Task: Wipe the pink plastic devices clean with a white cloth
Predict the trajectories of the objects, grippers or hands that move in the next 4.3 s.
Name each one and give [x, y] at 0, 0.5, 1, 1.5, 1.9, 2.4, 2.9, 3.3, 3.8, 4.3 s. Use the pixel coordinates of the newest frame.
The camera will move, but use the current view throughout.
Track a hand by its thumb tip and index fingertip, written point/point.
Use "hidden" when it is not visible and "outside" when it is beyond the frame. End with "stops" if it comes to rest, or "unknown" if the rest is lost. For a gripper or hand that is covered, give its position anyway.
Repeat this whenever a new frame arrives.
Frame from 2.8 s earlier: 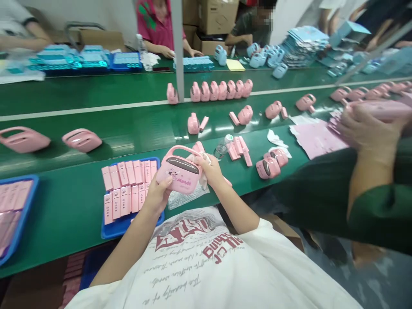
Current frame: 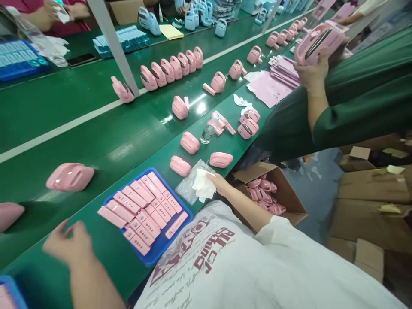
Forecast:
white cloth: [203, 185] [227, 171] [196, 155] [213, 142] [213, 137] [209, 154] [205, 147] [208, 147] [202, 140] [207, 131]
pink speaker with handle: [180, 166] [180, 164] [181, 159] [203, 163] [199, 157] [183, 159] [215, 168] [208, 165] [212, 159] [207, 153]
left hand: [107, 198]/[103, 196] [184, 162]/[183, 168] [186, 160]/[181, 153] [184, 159]/[186, 172] [177, 156]/[183, 150] [183, 162]/[183, 151] unknown
right hand: [203, 173]/[203, 176] [230, 163]/[224, 167] [204, 170]/[189, 169] [222, 151]/[202, 149] [218, 145]/[201, 137] [218, 171]/[197, 164] [213, 151]/[197, 153] [206, 150]/[201, 150] [211, 131]/[199, 141] [218, 125]/[201, 132]

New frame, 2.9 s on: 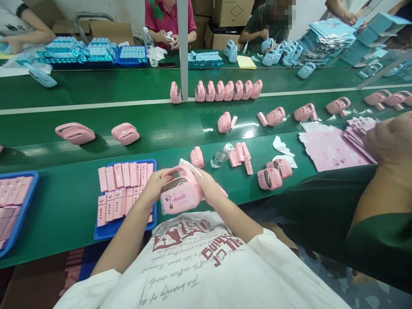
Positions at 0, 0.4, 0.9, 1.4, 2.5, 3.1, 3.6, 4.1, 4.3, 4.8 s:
white cloth: [189, 167] [196, 169] [188, 158] [194, 154] [178, 167] [216, 149] [239, 138] [198, 137] [187, 137] [184, 145]
pink speaker with handle: [180, 192] [178, 185] [176, 181] [175, 173] [182, 153] [173, 148] [171, 114] [171, 118] [176, 116] [176, 116]
pink speaker with handle: [126, 133] [126, 133] [126, 133] [126, 133] [126, 133] [126, 133] [126, 133] [126, 133] [134, 84] [146, 115]
small pink microphone: hidden hidden hidden hidden hidden [238, 151] [238, 125] [198, 123] [187, 122] [192, 124]
right hand: [190, 175]/[182, 168] [189, 170]/[190, 168] [199, 156]/[187, 159] [205, 153]/[190, 151] [179, 192]/[175, 188] [235, 154]/[238, 154] [231, 134]/[236, 132] unknown

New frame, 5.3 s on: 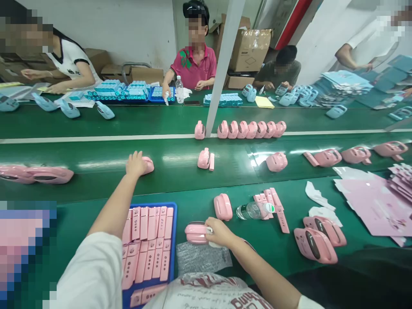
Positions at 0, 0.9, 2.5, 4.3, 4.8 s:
white cloth: [212, 237] [238, 261] [267, 269] [290, 264] [297, 261]
pink speaker with handle: [198, 233] [218, 259] outside hidden hidden
pink speaker with handle: [145, 165] [201, 221] hidden [201, 214] [201, 214]
pink speaker with handle: [326, 230] [326, 230] [326, 230] [261, 232] [265, 232]
left hand: [149, 165]/[148, 159] [195, 223]/[200, 212] [209, 286]/[202, 232] unknown
right hand: [208, 236]/[207, 233] [226, 255]/[229, 251] [271, 297]/[238, 228] [289, 266]/[284, 247] [286, 244]/[284, 234]

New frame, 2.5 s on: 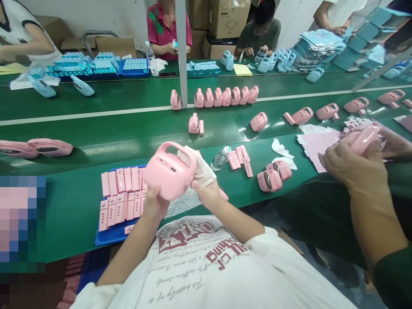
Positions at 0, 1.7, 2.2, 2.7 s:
white cloth: [202, 169] [248, 194] [252, 191] [261, 179]
pink speaker with handle: [170, 172] hidden hidden [155, 187]
pink speaker with handle: [281, 170] [233, 181] [236, 181] [238, 159]
right hand: [196, 175]/[187, 153] [246, 195]/[245, 184] [244, 180]/[245, 175] [257, 166]/[255, 147]

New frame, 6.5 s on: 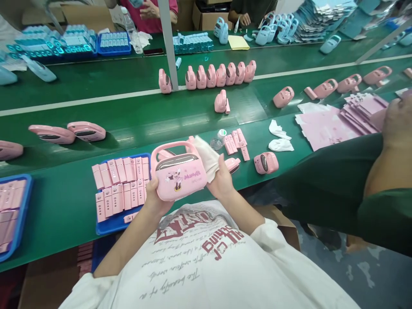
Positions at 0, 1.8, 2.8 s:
pink speaker with handle: [178, 172] [185, 169] [180, 155]
left hand: [159, 175]/[177, 159] [184, 186]/[172, 151] [171, 160]/[173, 151]
right hand: [204, 164]/[186, 160] [209, 146]/[196, 144] unknown

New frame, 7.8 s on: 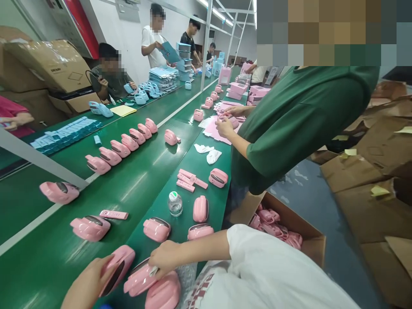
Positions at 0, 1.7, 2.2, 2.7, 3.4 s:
white cloth: [154, 269] outside outside outside [175, 264]
pink speaker with handle: [142, 277] [131, 269] stops
pink speaker with handle: [117, 268] outside outside outside outside
right hand: [154, 279]/[155, 272] outside outside outside [156, 261]/[159, 267]

